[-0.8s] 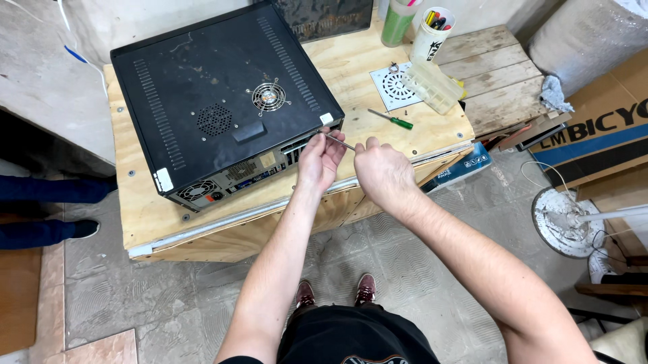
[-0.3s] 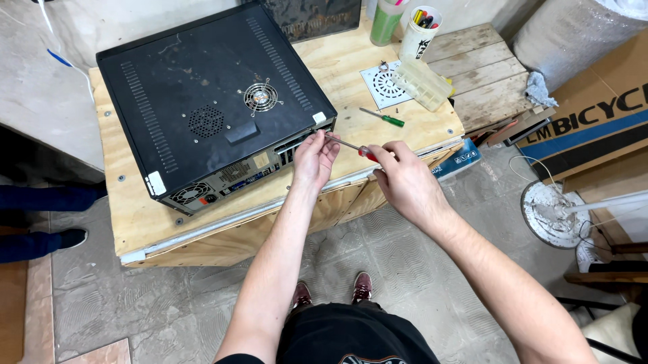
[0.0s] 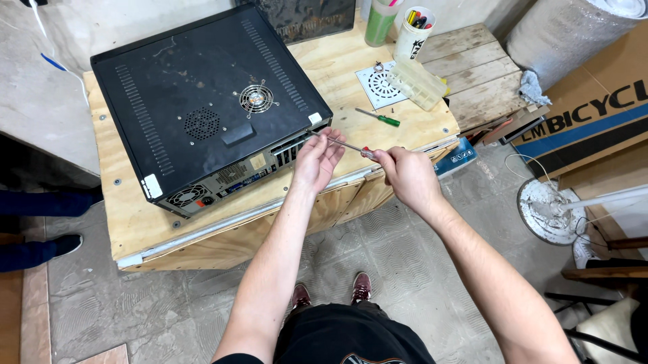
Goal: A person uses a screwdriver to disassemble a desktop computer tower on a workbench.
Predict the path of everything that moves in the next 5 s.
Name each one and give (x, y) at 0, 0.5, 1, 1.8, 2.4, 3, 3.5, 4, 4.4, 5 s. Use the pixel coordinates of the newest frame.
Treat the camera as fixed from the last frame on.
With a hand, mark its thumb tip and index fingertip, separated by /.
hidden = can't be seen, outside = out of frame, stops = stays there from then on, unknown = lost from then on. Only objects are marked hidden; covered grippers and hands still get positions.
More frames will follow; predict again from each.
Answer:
red-handled screwdriver: (361, 151) (360, 160) (348, 157) (351, 164) (346, 176) (348, 173) (349, 171) (347, 173) stops
left hand: (325, 133)/(330, 130) (331, 137)/(336, 133) (310, 128)/(302, 130) (293, 126)/(280, 103) (304, 138)/(300, 135) (340, 153)/(340, 158) (342, 149)/(340, 152) (336, 146)/(337, 145) (335, 144)/(336, 143) (332, 141)/(331, 149)
right hand: (377, 153)/(382, 165) (372, 176)/(377, 165) (364, 168)/(352, 161) (361, 179)/(359, 169) (356, 175)/(355, 171) (348, 186)/(365, 172) (356, 189)/(358, 175) (354, 177)/(353, 182) (358, 168)/(354, 176) (345, 185)/(349, 174)

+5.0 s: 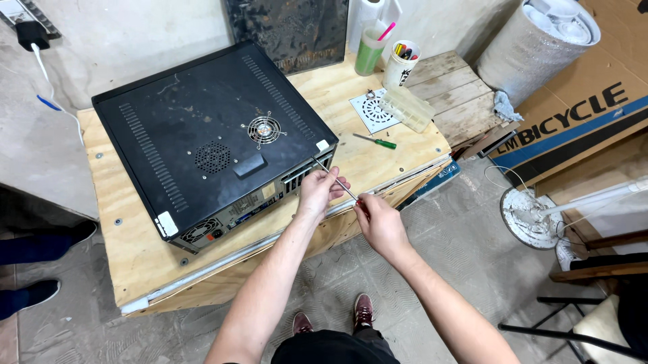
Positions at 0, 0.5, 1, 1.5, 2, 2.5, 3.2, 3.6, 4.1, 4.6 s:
red-handled screwdriver: (352, 196) (354, 196) (353, 196) (392, 213) (430, 184) (440, 166) (419, 156) (409, 152) stops
left hand: (337, 167)/(336, 174) (340, 173)/(341, 174) (339, 172)/(342, 174) (381, 194)/(379, 195) (386, 141)/(384, 142) (384, 141)/(380, 142) (384, 141)/(380, 144) (369, 160)/(364, 165) (305, 213)/(301, 218) (296, 226)/(292, 228)
right hand: (356, 209)/(358, 198) (360, 208)/(358, 197) (360, 199)/(354, 202) (391, 226)/(392, 226) (430, 200)/(428, 199) (442, 180)/(437, 179) (422, 166)/(418, 158) (384, 161)/(381, 154) (311, 206)/(307, 200) (294, 205)/(296, 204)

